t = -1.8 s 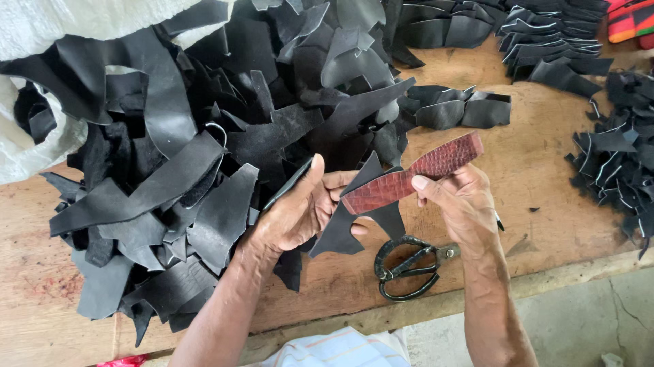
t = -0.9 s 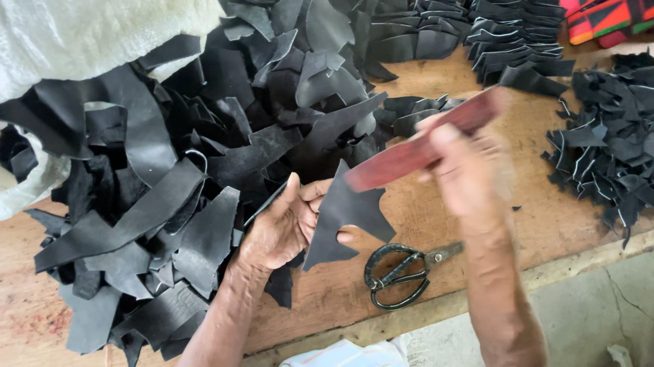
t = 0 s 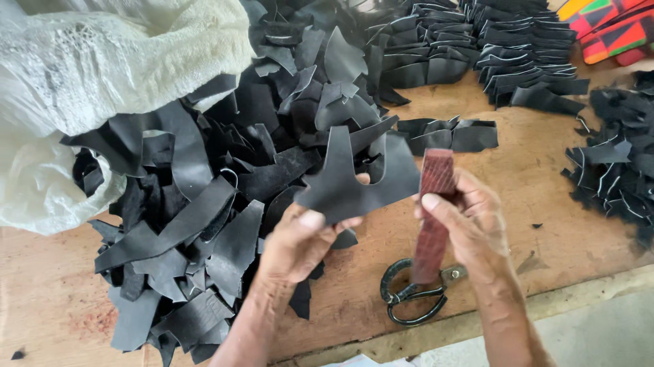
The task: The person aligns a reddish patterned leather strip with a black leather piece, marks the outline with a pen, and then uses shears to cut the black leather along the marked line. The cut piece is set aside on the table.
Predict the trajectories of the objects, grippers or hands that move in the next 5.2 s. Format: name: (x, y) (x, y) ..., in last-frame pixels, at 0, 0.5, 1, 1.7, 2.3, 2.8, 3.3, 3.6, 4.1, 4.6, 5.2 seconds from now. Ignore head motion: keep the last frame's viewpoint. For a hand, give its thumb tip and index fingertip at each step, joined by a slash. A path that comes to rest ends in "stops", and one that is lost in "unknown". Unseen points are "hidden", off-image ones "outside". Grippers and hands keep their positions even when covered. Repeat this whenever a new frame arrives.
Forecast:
reddish patterned leather strip: (433, 214) (400, 216) (387, 214) (383, 217) (366, 231) (353, 239) (344, 245) (345, 239) (339, 252) stops
notched black leather scrap: (358, 183) (362, 176) (362, 171) (355, 175) (363, 179) (347, 248) (357, 213) (351, 208) (352, 221) stops
L-shaped black leather piece: hidden hidden hidden hidden hidden hidden hidden hidden hidden (251, 182) (284, 168)
long curved black leather strip: (169, 230) (169, 230) (169, 230) (169, 230) (169, 230) (169, 230) (209, 249) (133, 284) (134, 217) (117, 259) (117, 259)
left hand: (324, 216)/(345, 179) (358, 225)/(353, 173) (339, 220)/(352, 177) (358, 230)/(353, 174) (354, 217)/(354, 180) (377, 258)/(367, 218) (225, 262)/(210, 236) (251, 268)/(221, 221) (144, 226)/(119, 203) (310, 315)/(306, 277) (235, 256)/(203, 223)
right hand: (427, 199)/(425, 186) (406, 216)/(400, 192) (390, 206)/(406, 178) (391, 207)/(399, 176) (421, 190)/(453, 151) (388, 246)/(386, 196) (379, 208)/(382, 170) (383, 202)/(382, 161) (395, 201)/(405, 142) (260, 203)/(235, 166) (311, 153)/(316, 144)

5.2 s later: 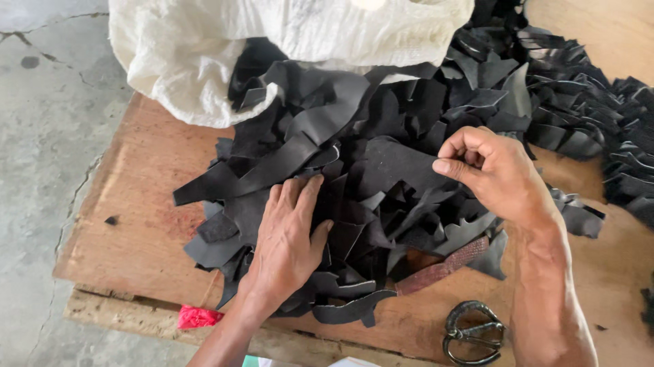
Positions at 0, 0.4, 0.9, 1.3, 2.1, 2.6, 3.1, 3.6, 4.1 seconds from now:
reddish patterned leather strip: (442, 267) (442, 267) (442, 267) (437, 271) (473, 249) (459, 231) (458, 224) stops
L-shaped black leather piece: (401, 166) (432, 128) (393, 174) (380, 181) (415, 189) (422, 185) (417, 179) (415, 178) (415, 174)
left hand: (325, 223)/(317, 179) (324, 208)/(326, 190) (386, 201)/(391, 173) (368, 203)/(367, 181) (405, 223)/(421, 186) (405, 234)/(424, 192) (405, 230)/(422, 189) (404, 221)/(419, 190) (403, 227)/(415, 188)
right hand: (437, 166)/(446, 160) (507, 129)/(516, 122) (464, 211)/(487, 199) (472, 267)/(471, 248) (493, 258)/(495, 228) (470, 236)/(475, 196) (466, 229)/(475, 184) (468, 234)/(475, 181) (465, 227)/(464, 191)

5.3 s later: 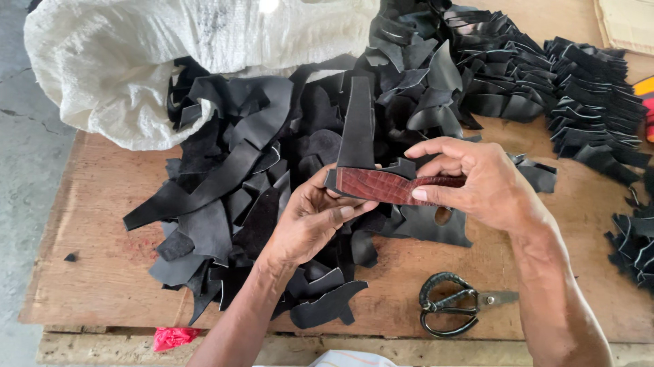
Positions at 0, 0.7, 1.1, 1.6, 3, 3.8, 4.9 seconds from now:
reddish patterned leather strip: (409, 190) (407, 189) (407, 187) (404, 187) (401, 210) (342, 190) (351, 256)
L-shaped black leather piece: (358, 151) (355, 152) (355, 152) (354, 152) (359, 160) (292, 152) (314, 201)
left hand: (355, 208)/(363, 166) (352, 207)/(360, 168) (350, 211)/(359, 165) (352, 205)/(359, 165) (353, 201)/(366, 177) (324, 182)/(329, 165) (330, 243)/(341, 232)
right hand: (416, 194)/(410, 154) (412, 196)/(407, 153) (413, 196)/(409, 153) (410, 194)/(406, 151) (407, 214)/(404, 188) (452, 211)/(455, 198) (395, 194)/(402, 164)

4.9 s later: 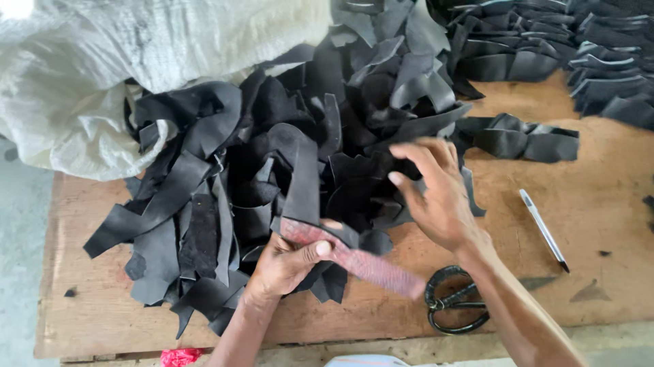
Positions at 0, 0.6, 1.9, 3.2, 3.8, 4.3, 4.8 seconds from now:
reddish patterned leather strip: (349, 257) (337, 258) (356, 213) (347, 206) (357, 206) (356, 206) (340, 200)
L-shaped black leather piece: (304, 204) (284, 213) (297, 178) (289, 171) (296, 173) (296, 170) (279, 168)
zigzag black leather scrap: hidden (407, 170) (405, 182) (406, 188) (415, 184) (411, 183) (399, 179)
left hand: (325, 246)/(336, 233) (311, 249)/(320, 230) (329, 211)/(337, 193) (321, 203)/(327, 186) (330, 205)/(335, 182) (330, 202)/(339, 178) (313, 198)/(323, 176)
right hand: (391, 184)/(394, 151) (433, 174)/(425, 149) (451, 162)/(407, 163) (458, 169)/(404, 164) (383, 218)/(400, 169) (382, 223)/(393, 172) (453, 172)/(407, 157)

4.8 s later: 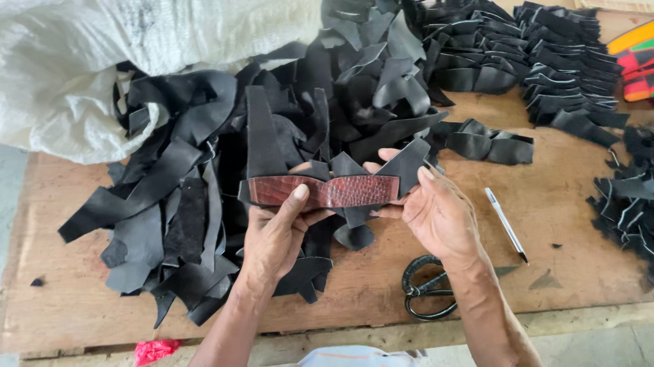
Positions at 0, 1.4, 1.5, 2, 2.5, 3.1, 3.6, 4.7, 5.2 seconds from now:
reddish patterned leather strip: (325, 192) (342, 197) (344, 198) (312, 193) (183, 208) (153, 199) (189, 194) (303, 200) (299, 196)
L-shaped black leather piece: (267, 159) (282, 164) (282, 165) (241, 158) (78, 192) (44, 191) (87, 178) (239, 161) (234, 158)
zigzag black leather scrap: (380, 173) (402, 180) (403, 180) (436, 181) (440, 153) (320, 128) stops
small rounded black leather scrap: hidden hidden hidden hidden (403, 196) (352, 188) (369, 179) (345, 194) (342, 193)
left hand: (300, 188)/(309, 169) (316, 196)/(325, 176) (318, 196)/(327, 177) (286, 194)/(292, 171) (153, 215)/(156, 201) (121, 210)/(123, 179) (161, 202)/(159, 169) (278, 196)/(285, 173) (273, 192)/(283, 170)
right hand: (429, 166)/(388, 153) (369, 206)/(405, 171) (366, 206)/(405, 174) (453, 183)/(449, 167) (454, 152)/(454, 128) (360, 186)/(357, 182) (397, 187)/(382, 179) (373, 225)/(358, 166) (372, 222)/(354, 164)

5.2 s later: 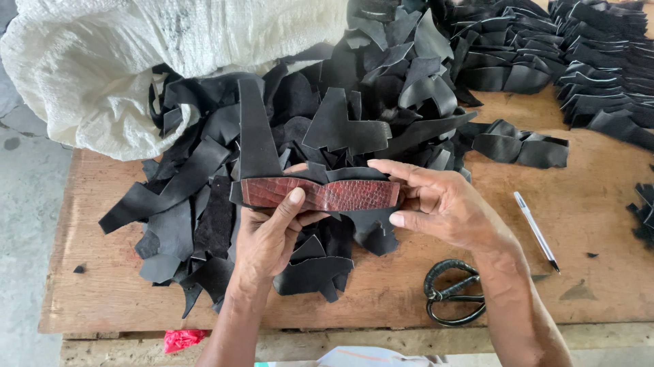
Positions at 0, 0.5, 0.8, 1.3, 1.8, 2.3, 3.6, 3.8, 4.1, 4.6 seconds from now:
reddish patterned leather strip: (321, 196) (321, 195) (324, 193) (322, 189) (324, 192) (327, 192) (324, 187) (326, 185) (330, 187) (334, 187)
small rounded black leather scrap: (364, 194) (365, 192) (365, 189) (365, 185) (367, 188) (389, 191) (384, 170) (386, 167) (388, 166) (378, 173)
right hand: (394, 223)/(377, 164) (391, 227)/(380, 163) (394, 221)/(385, 161) (393, 214)/(387, 159) (386, 226)/(375, 167) (409, 185)/(397, 164) (425, 170)/(405, 146) (428, 173)/(412, 147) (430, 176)/(416, 148) (420, 180)/(400, 155)

